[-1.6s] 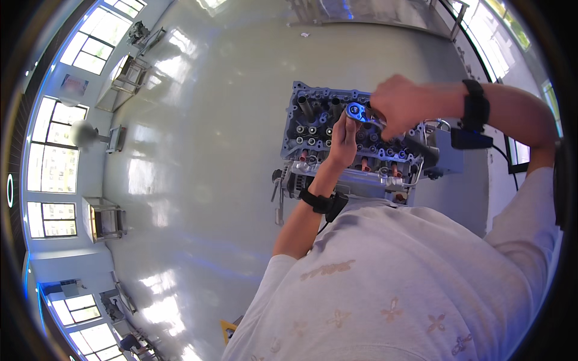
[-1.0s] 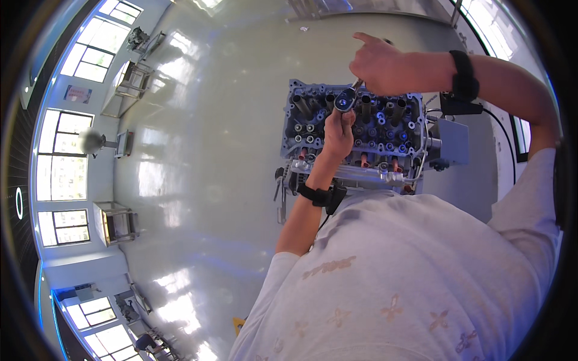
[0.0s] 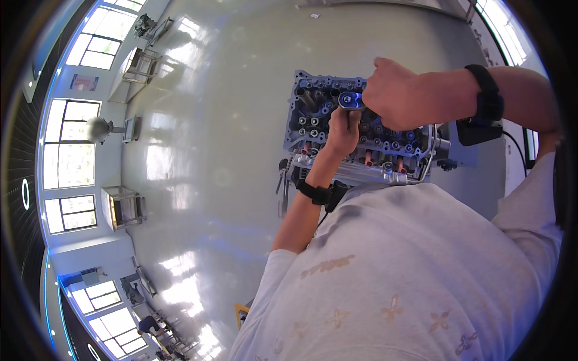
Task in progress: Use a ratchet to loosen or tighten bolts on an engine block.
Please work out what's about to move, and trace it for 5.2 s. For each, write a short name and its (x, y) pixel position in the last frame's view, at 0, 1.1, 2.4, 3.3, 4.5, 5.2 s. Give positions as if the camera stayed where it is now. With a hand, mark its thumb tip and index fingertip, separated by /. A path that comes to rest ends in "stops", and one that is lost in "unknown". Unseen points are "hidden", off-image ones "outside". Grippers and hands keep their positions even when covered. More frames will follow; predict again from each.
ratchet wrench with black handle and socket extension: (359, 100) (353, 85) (356, 100) (352, 92) (372, 122) (341, 79)
left hand: (356, 105)/(356, 119) (340, 100)/(346, 95) (350, 107)/(351, 103) (344, 106)/(344, 104) (346, 106)/(342, 97) (347, 107)/(346, 96)
right hand: (396, 114)/(402, 107) (374, 71)/(373, 59) (379, 82)/(379, 76) (369, 75)/(368, 66) (392, 111)/(390, 102) (365, 77)/(367, 69)

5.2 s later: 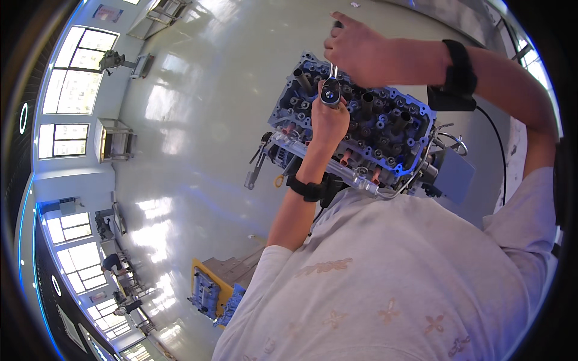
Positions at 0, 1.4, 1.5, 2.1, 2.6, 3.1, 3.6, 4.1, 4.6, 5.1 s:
ratchet wrench with black handle and socket extension: (333, 74) (361, 89) (358, 90) (359, 85) (333, 85) (326, 80) (329, 77) (327, 83) (323, 102) (328, 110)
left hand: (335, 103)/(336, 92) (346, 95)/(340, 87) (349, 94)/(342, 86) (345, 95)/(342, 93) (336, 97)/(343, 93) (327, 98)/(335, 99) (332, 99)/(338, 97) (320, 101)/(318, 91) (332, 102)/(324, 91) (340, 106)/(327, 91)
right hand: (356, 78)/(361, 71) (374, 84)/(362, 76) (379, 89)/(365, 80) (379, 83)/(370, 73) (350, 76)/(348, 65) (349, 82)/(353, 74) (345, 79)/(343, 68) (354, 81)/(352, 74) (353, 89)/(354, 82) (348, 105)/(346, 98)

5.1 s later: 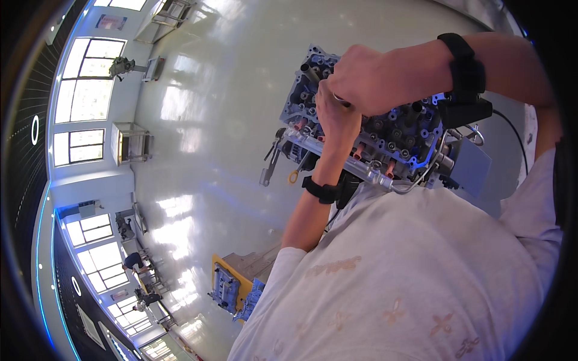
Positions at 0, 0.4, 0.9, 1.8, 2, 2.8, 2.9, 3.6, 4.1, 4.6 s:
ratchet wrench with black handle and socket extension: (343, 101) (338, 77) (339, 83) (349, 97) (390, 107) (340, 95) (386, 117) (345, 79) (345, 85) (345, 95)
left hand: (356, 96)/(342, 82) (351, 99)/(348, 92) (352, 96)/(346, 84) (356, 97)/(349, 83) (358, 99)/(350, 83) (353, 97)/(345, 84) (358, 99)/(351, 85) (355, 96)/(353, 90) (356, 96)/(353, 88) (352, 93)/(346, 83)
right hand: (363, 96)/(361, 89) (359, 66)/(352, 61) (352, 70)/(351, 66) (367, 89)/(366, 80) (371, 103)/(374, 96) (366, 93)/(366, 88) (375, 100)/(375, 95) (365, 69)/(361, 64) (368, 80)/(367, 73) (355, 80)/(352, 73)

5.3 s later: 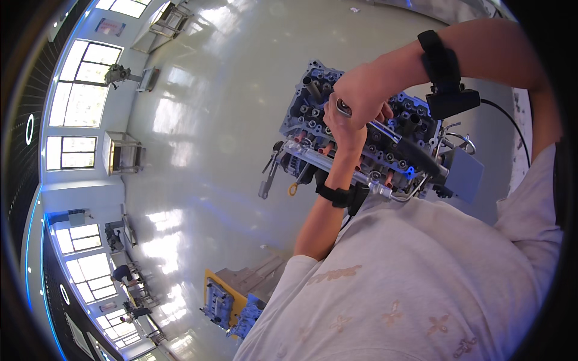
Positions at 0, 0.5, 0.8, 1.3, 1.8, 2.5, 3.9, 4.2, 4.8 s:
ratchet wrench with black handle and socket extension: (384, 130) (389, 122) (344, 106) (347, 104) (388, 122) (351, 106) (413, 135) (397, 119) (404, 175)
left hand: (356, 106)/(348, 92) (351, 102)/(341, 89) (347, 105)/(335, 90) (348, 108)/(336, 91) (357, 103)/(341, 91) (349, 109)/(344, 91) (391, 118)/(386, 110) (394, 120)/(393, 118) (396, 134)/(396, 127)
right hand: (375, 115)/(373, 109) (375, 110)/(371, 104) (367, 94)/(360, 90) (370, 103)/(374, 100) (365, 118)/(371, 111) (375, 101)/(372, 98) (387, 129)/(390, 126) (392, 115)/(386, 108) (389, 129)/(391, 123)

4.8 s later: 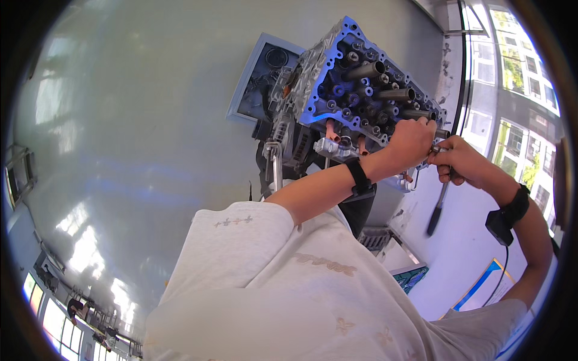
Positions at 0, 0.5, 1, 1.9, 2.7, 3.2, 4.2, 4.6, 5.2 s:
ratchet wrench with black handle and socket extension: (445, 188) (445, 184) (444, 186) (452, 179) (451, 137) (439, 134) (467, 106) (472, 111) (435, 142)
right hand: (441, 148)/(442, 142) (434, 150)/(438, 154) (435, 155)/(438, 157) (434, 150)/(437, 153) (447, 138)/(444, 130) (441, 143)/(445, 138) (442, 142)/(439, 135) (446, 143)/(440, 134) (435, 146)/(437, 145)

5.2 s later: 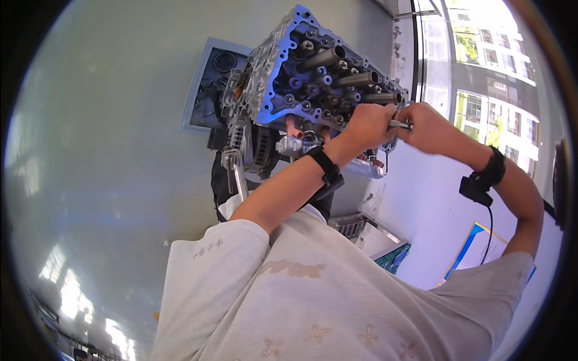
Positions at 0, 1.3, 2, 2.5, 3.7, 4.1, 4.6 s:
ratchet wrench with black handle and socket extension: (404, 125) (386, 120) (381, 124) (386, 120) (388, 128) (396, 124) (394, 120)
left hand: (394, 124)/(391, 118) (381, 118)/(376, 113) (383, 125)/(382, 119) (388, 123)/(384, 118) (389, 128)/(386, 122) (386, 126)/(384, 120) (389, 120)/(388, 116)
right hand: (405, 129)/(407, 127) (402, 142)/(390, 138) (405, 133)/(406, 129) (402, 131)/(403, 125) (397, 136)/(406, 127) (394, 125)/(398, 119) (395, 127)/(392, 115)

